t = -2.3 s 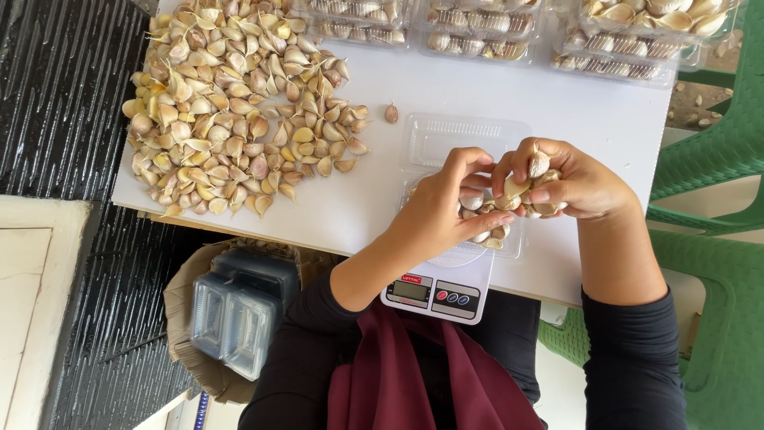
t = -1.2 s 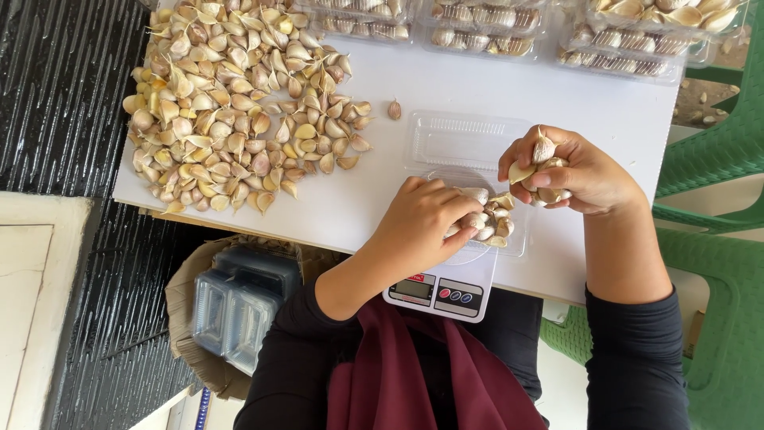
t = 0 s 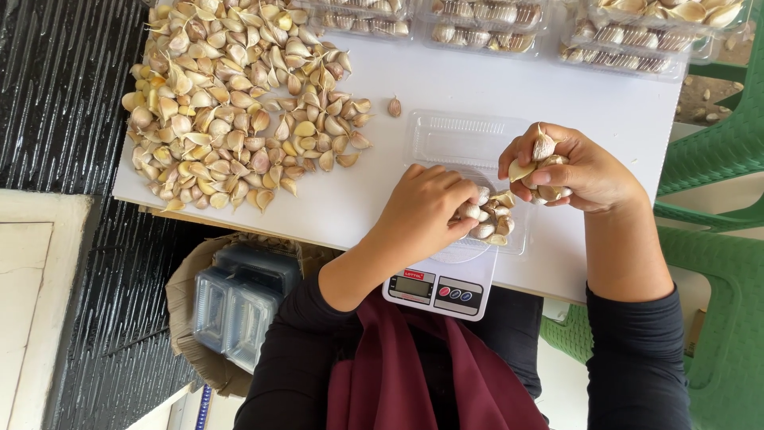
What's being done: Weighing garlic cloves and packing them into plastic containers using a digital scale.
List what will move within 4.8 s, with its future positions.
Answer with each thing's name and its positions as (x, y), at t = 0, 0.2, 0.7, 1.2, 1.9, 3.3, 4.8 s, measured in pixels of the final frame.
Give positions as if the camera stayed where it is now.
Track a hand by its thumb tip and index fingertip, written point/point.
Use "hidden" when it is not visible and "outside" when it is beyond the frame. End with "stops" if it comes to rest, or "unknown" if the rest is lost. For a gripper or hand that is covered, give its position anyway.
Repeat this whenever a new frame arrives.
handful of garlic cloves: (544, 172) (544, 171) (546, 173) (542, 174) (533, 188) (539, 179) (537, 180)
yellowish garlic clove: (519, 171) (519, 171) (521, 171) (516, 175) (503, 193) hidden hidden
left hand: (472, 217)/(466, 205) (475, 221)/(468, 204) (475, 216)/(473, 213) (477, 201)/(479, 191) (493, 197)/(482, 196) (480, 220)/(489, 220) (470, 221)/(476, 226)
right hand: (532, 178)/(528, 167) (531, 177)/(527, 167) (534, 178)/(529, 166) (526, 183)/(523, 171) (512, 201)/(500, 190) (519, 188)/(518, 184) (517, 187)/(510, 180)

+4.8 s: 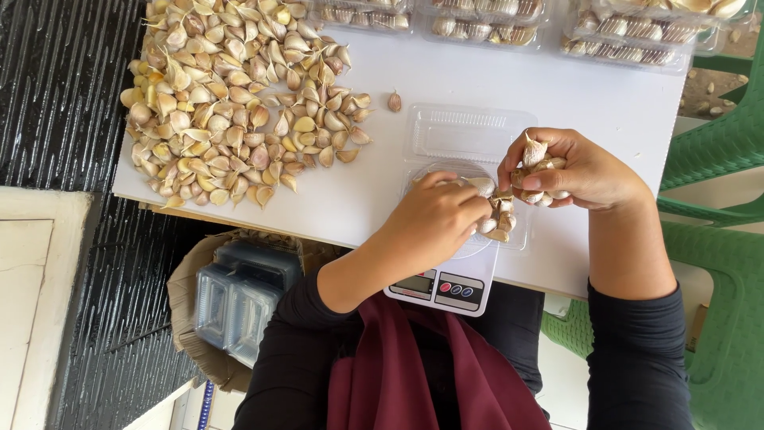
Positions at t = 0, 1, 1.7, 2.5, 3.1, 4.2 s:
handful of garlic cloves: (540, 174) (540, 174) (514, 173) (516, 164) stops
left hand: (472, 216)/(478, 221) (461, 206)/(456, 199) (475, 199)/(462, 180) (448, 192)/(451, 171) (451, 195)/(455, 182) (460, 185)/(477, 186)
right hand: (520, 182)/(512, 175) (520, 183)/(513, 177) (481, 188)/(489, 167) (489, 168)/(498, 157) (493, 166)/(501, 154) (496, 164)/(501, 153)

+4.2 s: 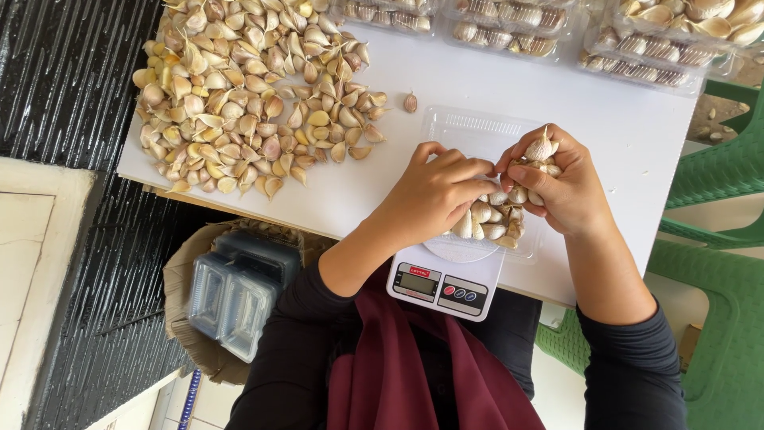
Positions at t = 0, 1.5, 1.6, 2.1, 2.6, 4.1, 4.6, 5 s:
left hand: (474, 190)/(491, 191) (504, 200)/(509, 194) (504, 200)/(507, 194) (459, 198)/(450, 187) (458, 195)/(468, 179) (456, 192)/(459, 184) (458, 191)/(468, 188) (470, 191)/(482, 178)

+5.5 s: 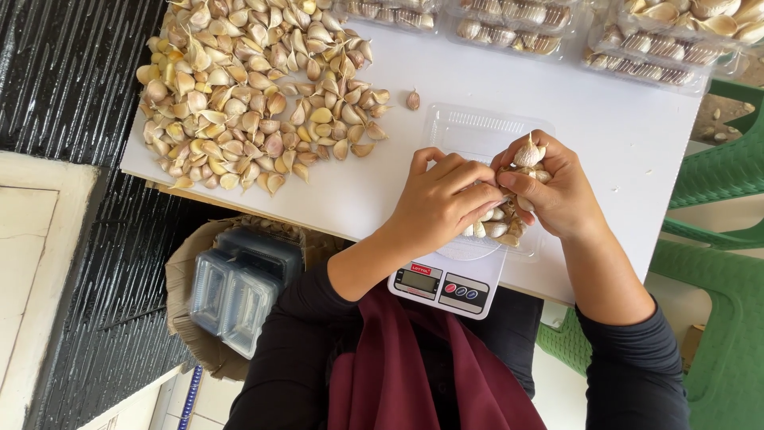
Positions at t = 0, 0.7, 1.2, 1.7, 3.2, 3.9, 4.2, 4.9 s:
handful of garlic cloves: (529, 174) (527, 175) (543, 165) (542, 165) (541, 166) (543, 166) (538, 171) (512, 205)
left hand: (497, 193)/(496, 197) (493, 200)/(489, 202) (444, 195)/(438, 198) (449, 213)/(445, 223) (443, 206)/(451, 194) (449, 196)/(454, 186) (447, 206)/(454, 194) (490, 208)/(508, 191)
right hand: (501, 177)/(508, 166) (496, 180)/(506, 172) (507, 169)/(517, 162) (511, 167)/(519, 158) (510, 167)/(520, 158) (511, 167)/(520, 160) (508, 172)/(516, 165) (475, 233)/(482, 214)

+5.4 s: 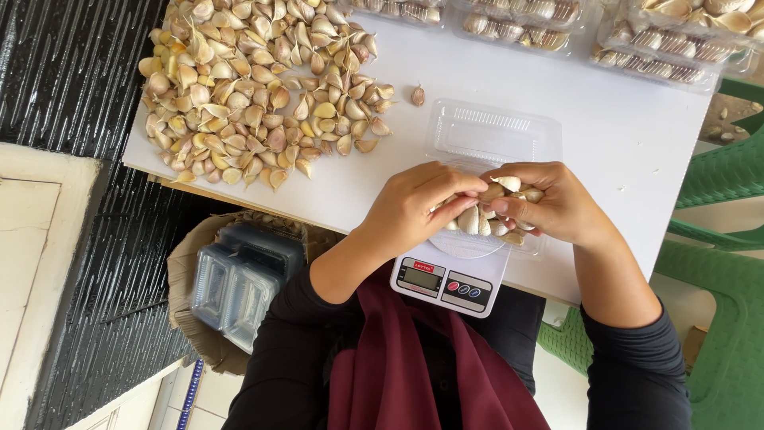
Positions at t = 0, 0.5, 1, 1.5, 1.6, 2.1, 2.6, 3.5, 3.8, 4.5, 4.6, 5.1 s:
handful of garlic cloves: (518, 199) (531, 190) (531, 190) (526, 196) (520, 200) (517, 206) (532, 190) (531, 190) (531, 190) (524, 195) (523, 200) (520, 200)
white garlic clove: (507, 183) (520, 171) (520, 173) (515, 181) (508, 188) (486, 200) (450, 175) (445, 183) (445, 181) hidden hidden hidden
left hand: (473, 198)/(484, 187) (443, 216)/(451, 220) (455, 227)/(453, 224) (462, 206)/(470, 184) (469, 202)/(484, 173) (482, 205)/(490, 197) (445, 179)/(444, 175) (432, 181)/(439, 177) (431, 181)/(438, 177) (500, 221)/(506, 182) (510, 225)/(519, 181) (504, 221)/(509, 211)
right hand: (491, 206)/(481, 193) (501, 192)/(490, 181) (502, 194)/(492, 185) (492, 206)/(488, 196) (486, 212)/(486, 202) (479, 224)/(482, 212) (495, 193)/(492, 183) (492, 195)/(490, 185) (492, 195)/(491, 184) (499, 207)/(497, 195) (496, 213)/(498, 203) (498, 222)/(490, 206)

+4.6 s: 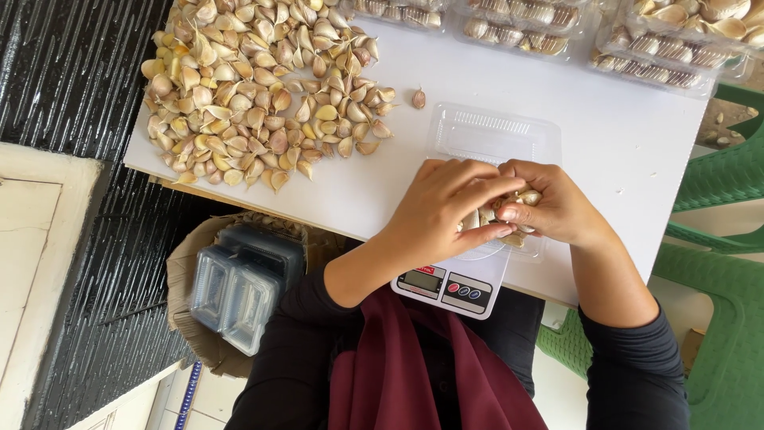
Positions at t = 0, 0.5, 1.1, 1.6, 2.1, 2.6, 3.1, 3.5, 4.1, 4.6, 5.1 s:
handful of garlic cloves: (523, 201) (520, 200) (537, 187) stops
garlic clove with long tip: hidden hidden (450, 171) (445, 182) (443, 185) (452, 177) (452, 180) hidden hidden hidden hidden
left hand: (510, 225)/(520, 181) (504, 221)/(510, 211) (438, 178)/(442, 166) (435, 175)/(445, 171) (450, 197)/(454, 176) (447, 178)/(455, 173) (446, 175)/(450, 177) (448, 182)/(458, 180) (443, 177)/(452, 178) (447, 176)/(454, 178) (495, 208)/(504, 196)
right hand: (497, 213)/(498, 204) (498, 222)/(490, 207) (526, 177)/(515, 183) (521, 177)/(511, 184) (518, 176)/(511, 185) (517, 176)/(509, 185) (516, 178)/(508, 185) (516, 176)/(508, 185) (515, 177)/(509, 185) (519, 174)/(511, 183) (519, 171)/(517, 177)

